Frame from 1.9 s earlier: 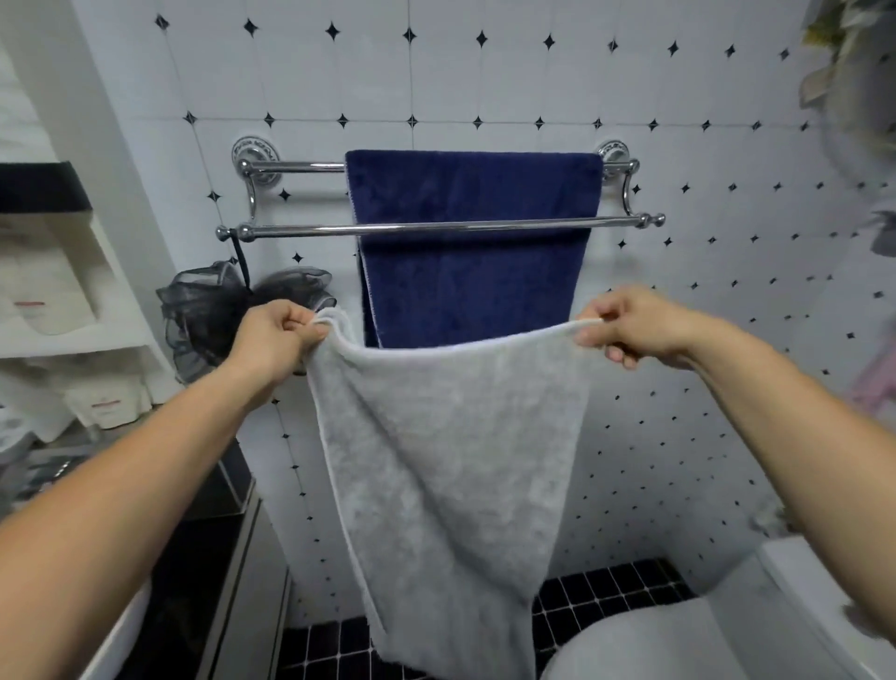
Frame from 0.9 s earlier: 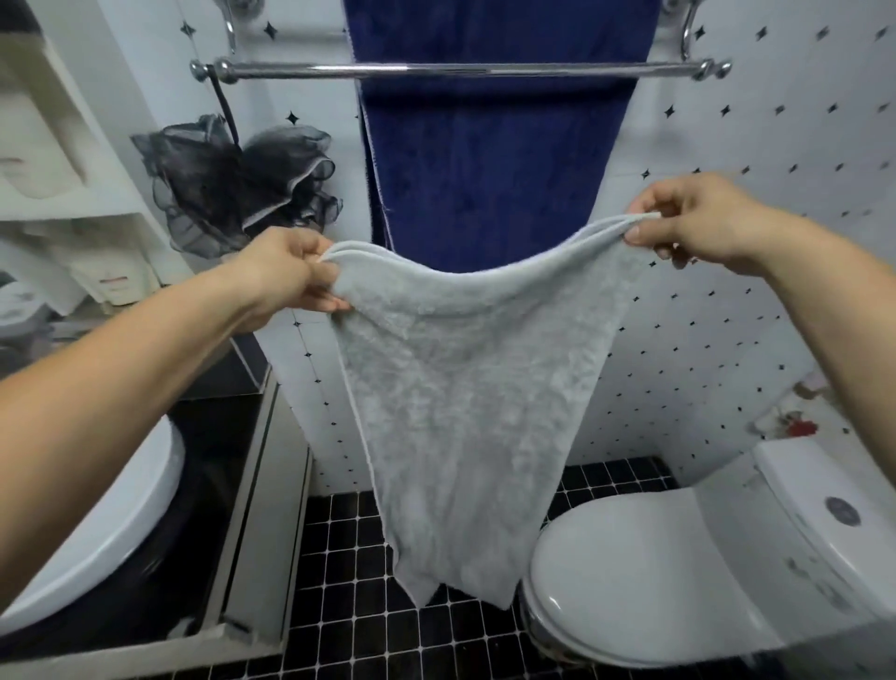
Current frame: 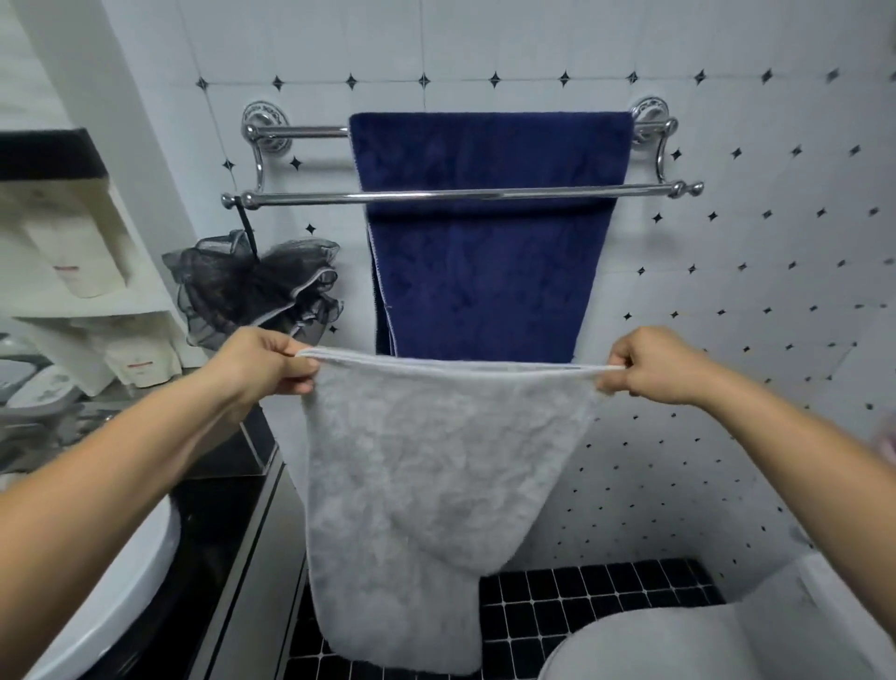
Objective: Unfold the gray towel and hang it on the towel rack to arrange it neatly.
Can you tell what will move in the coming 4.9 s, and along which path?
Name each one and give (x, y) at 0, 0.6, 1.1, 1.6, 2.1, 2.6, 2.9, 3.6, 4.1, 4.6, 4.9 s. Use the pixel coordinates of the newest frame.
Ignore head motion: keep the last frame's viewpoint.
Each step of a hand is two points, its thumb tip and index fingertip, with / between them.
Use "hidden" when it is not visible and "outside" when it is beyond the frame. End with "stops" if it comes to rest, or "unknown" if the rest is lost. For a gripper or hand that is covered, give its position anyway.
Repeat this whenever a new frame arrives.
gray towel: (427, 498) (491, 394) (493, 304) (493, 277) (499, 285) (504, 296) (499, 307) (494, 328) (480, 327) (493, 311) (491, 312)
left hand: (314, 370)/(317, 368) (364, 285)/(371, 288) (384, 216)/(387, 209) (386, 159)/(384, 159) (405, 184)/(382, 189) (404, 178)/(399, 202) (397, 238)/(397, 252) (391, 440)/(398, 447) (383, 390)/(366, 379) (387, 181)/(373, 207) (352, 169)/(349, 174)
right hand: (596, 392)/(616, 392) (634, 274)/(626, 284) (621, 210)/(619, 190) (623, 153)/(625, 153) (612, 174)/(612, 187) (622, 170)/(619, 200) (630, 231)/(625, 263) (606, 434)/(606, 470) (600, 356)/(605, 357) (608, 197)/(592, 198) (617, 207)/(595, 202)

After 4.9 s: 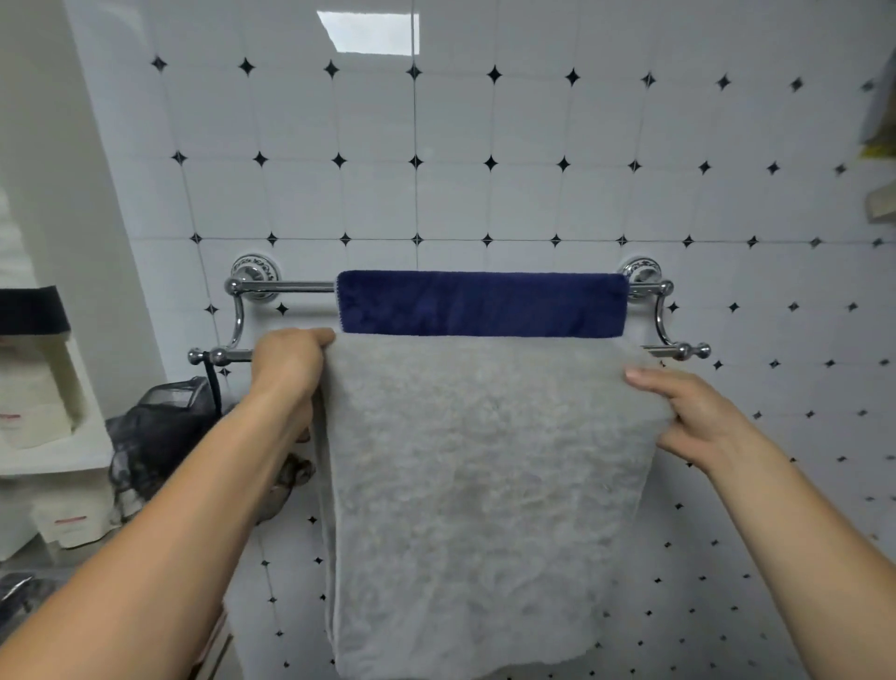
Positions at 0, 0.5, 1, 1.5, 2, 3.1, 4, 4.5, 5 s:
gray towel: (483, 498) (451, 506) (486, 474) (517, 482) (483, 497) (486, 493) (483, 475) (489, 474) (497, 507)
left hand: (333, 330)/(329, 337) (346, 347)/(336, 367) (354, 408)/(347, 427) (353, 336)/(351, 366) (343, 329)/(334, 363) (373, 367)/(355, 369) (346, 360)/(335, 375) (359, 343)/(347, 364) (384, 357)/(361, 376)
right hand: (622, 379)/(596, 368) (594, 382)/(582, 373) (642, 372)/(633, 365) (647, 365)/(633, 360) (616, 373)/(599, 366) (619, 402)/(637, 400) (634, 367)/(676, 362) (626, 344)/(648, 332) (615, 360)/(631, 368)

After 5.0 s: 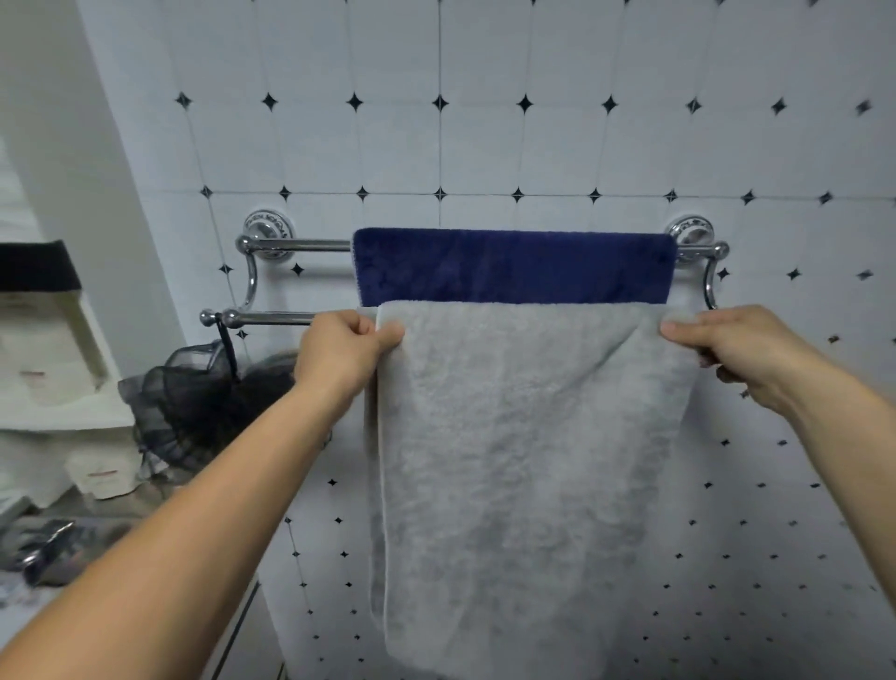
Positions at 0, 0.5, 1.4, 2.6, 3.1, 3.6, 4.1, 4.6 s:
gray towel: (521, 484) (516, 460) (517, 453) (519, 454) (510, 437) (518, 443) (534, 459) (520, 459)
left hand: (403, 322)/(378, 342) (365, 289)/(361, 298) (380, 312)/(376, 299) (395, 412)/(386, 407) (368, 446)/(364, 459) (406, 408)/(369, 392) (386, 366)/(407, 383) (387, 339)/(386, 344)
right hand: (658, 330)/(675, 340) (679, 316)/(683, 316) (695, 314)/(691, 287) (641, 502)/(668, 505) (610, 557)/(623, 549) (630, 446)/(646, 439) (663, 354)/(670, 372) (666, 365)/(676, 370)

